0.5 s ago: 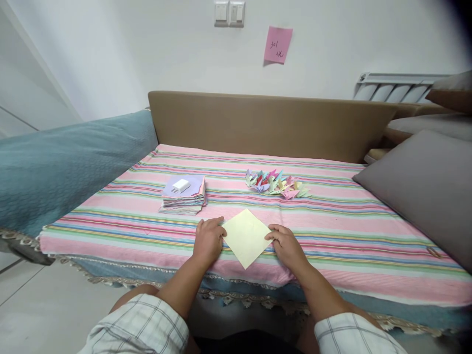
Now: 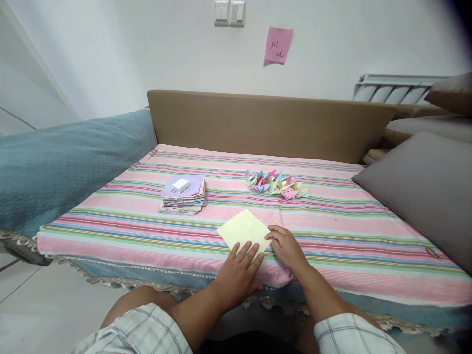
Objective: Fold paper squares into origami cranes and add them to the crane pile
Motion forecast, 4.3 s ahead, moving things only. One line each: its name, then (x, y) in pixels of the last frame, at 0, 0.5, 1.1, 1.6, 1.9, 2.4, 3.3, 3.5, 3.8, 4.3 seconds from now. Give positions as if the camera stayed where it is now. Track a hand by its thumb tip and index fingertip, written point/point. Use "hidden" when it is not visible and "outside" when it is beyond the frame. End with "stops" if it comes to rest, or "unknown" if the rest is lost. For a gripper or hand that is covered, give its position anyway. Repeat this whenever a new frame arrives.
left hand: (262, 288)/(265, 255) (254, 268)/(260, 259) (238, 255)/(242, 255) (233, 250)/(237, 259) (227, 247)/(232, 256) (221, 242)/(229, 247) (244, 269)/(250, 244) (244, 270)/(250, 243) (239, 269)/(241, 238) (229, 256)/(228, 228)
right hand: (276, 241)/(264, 238) (276, 239)/(264, 237) (275, 236)/(265, 233) (276, 231)/(268, 228) (274, 231)/(269, 226) (270, 233)/(267, 223) (269, 235)/(264, 226) (250, 254)/(241, 236) (262, 249)/(257, 232) (276, 247)/(267, 234)

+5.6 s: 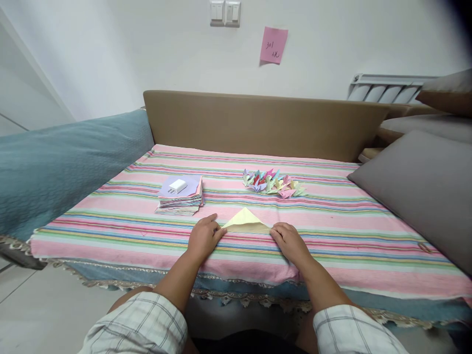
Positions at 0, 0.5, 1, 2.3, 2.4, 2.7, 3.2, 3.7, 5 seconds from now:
pale yellow origami paper: (246, 222) (246, 224) (245, 221) (246, 223) (246, 223) (245, 223) (247, 232) (246, 236) (249, 239)
left hand: (225, 229)/(221, 232) (233, 235)/(233, 225) (252, 263)/(253, 240) (223, 232)/(223, 222) (224, 233)/(224, 223) (224, 232)/(225, 227) (217, 236)/(224, 236) (233, 248)/(228, 225) (233, 257)/(236, 263)
right hand: (272, 230)/(269, 233) (270, 229)/(271, 225) (257, 238)/(252, 228) (272, 232)/(270, 225) (271, 233)/(269, 225) (272, 233)/(268, 227) (277, 235)/(269, 236) (262, 241)/(263, 224) (269, 230)/(263, 224)

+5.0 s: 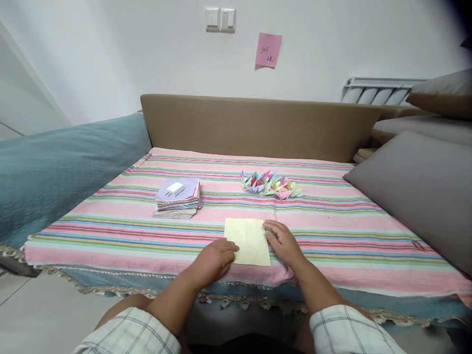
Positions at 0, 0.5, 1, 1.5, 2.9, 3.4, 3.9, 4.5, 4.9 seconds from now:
pale yellow origami paper: (247, 241) (241, 240) (242, 240) (242, 241) (243, 232) stops
left hand: (231, 259)/(234, 265) (219, 242)/(223, 241) (235, 268)/(238, 242) (230, 269)/(232, 239) (222, 239)/(218, 241) (227, 239)/(228, 227) (247, 274)/(251, 246) (239, 274)/(244, 244) (227, 258)/(228, 240)
right hand: (267, 232)/(261, 226) (259, 239)/(256, 230) (262, 238)/(259, 232) (258, 257)/(255, 238) (267, 239)/(266, 241) (267, 235)/(270, 240) (261, 238)/(256, 231) (261, 240)/(256, 237) (267, 238)/(264, 238)

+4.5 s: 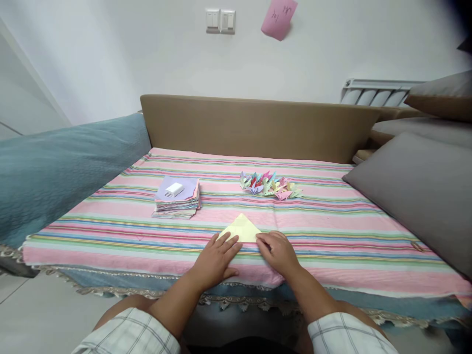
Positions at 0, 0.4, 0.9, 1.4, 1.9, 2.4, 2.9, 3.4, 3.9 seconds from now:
pale yellow origami paper: (242, 230) (241, 231) (242, 231) (241, 234) (243, 240) (242, 243) (241, 230) (242, 237) (236, 240)
left hand: (238, 275)/(243, 245) (226, 258)/(227, 241) (222, 241)/(224, 231) (222, 255)/(228, 235) (221, 242)/(228, 244) (220, 248)/(229, 237) (223, 236)/(224, 237) (224, 229)/(219, 234) (225, 229)/(223, 236)
right hand: (260, 241)/(255, 238) (266, 239)/(263, 239) (263, 241)/(261, 234) (264, 240)/(265, 241) (271, 241)/(263, 242) (267, 251)/(259, 242) (265, 238)/(263, 238) (265, 229)/(265, 227) (244, 248)/(240, 241)

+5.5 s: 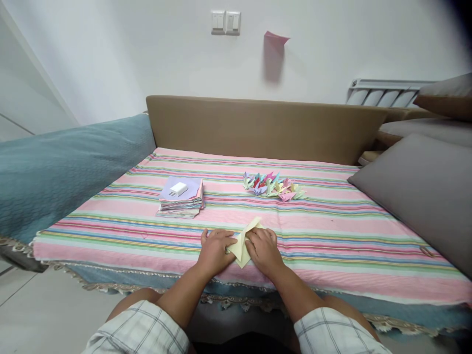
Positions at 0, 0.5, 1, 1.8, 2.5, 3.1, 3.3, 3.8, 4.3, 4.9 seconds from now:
left hand: (234, 253)/(239, 243) (243, 259)/(240, 249) (235, 244)/(235, 234) (234, 243)/(236, 239) (234, 245)/(238, 235) (236, 258)/(242, 241) (238, 260)/(244, 242) (237, 266)/(245, 244) (238, 271)/(247, 254) (237, 263)/(240, 258)
right hand: (248, 240)/(244, 236) (247, 244)/(243, 242) (242, 249)/(241, 245) (266, 231)/(255, 222) (256, 241)/(247, 229) (256, 241)/(244, 238) (255, 241)/(243, 240) (250, 246)/(244, 243) (249, 250)/(244, 243) (246, 248)/(244, 238)

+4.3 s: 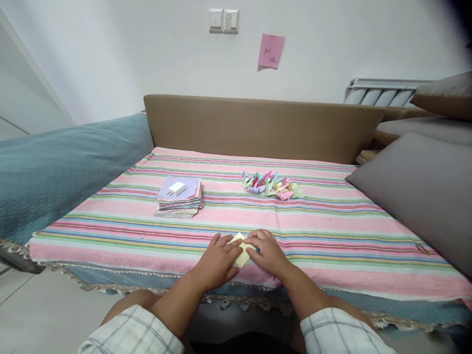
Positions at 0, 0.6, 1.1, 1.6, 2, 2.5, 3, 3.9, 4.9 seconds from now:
pale yellow origami paper: (241, 250) (240, 249) (252, 232) (251, 235) (249, 236) (248, 236) (248, 236) (248, 242) (247, 242)
left hand: (236, 270)/(245, 253) (235, 263)/(239, 257) (236, 238)/(239, 229) (254, 248)/(253, 232) (255, 260)/(251, 235) (243, 273)/(250, 244) (239, 243)/(242, 235) (244, 250)/(243, 238) (237, 241)/(241, 235)
right hand: (248, 249)/(242, 242) (245, 248)/(242, 237) (261, 228)/(261, 228) (255, 231)/(251, 227) (254, 235)/(249, 218) (253, 243)/(252, 226) (257, 238)/(253, 228) (252, 255)/(250, 235) (256, 243)/(249, 235)

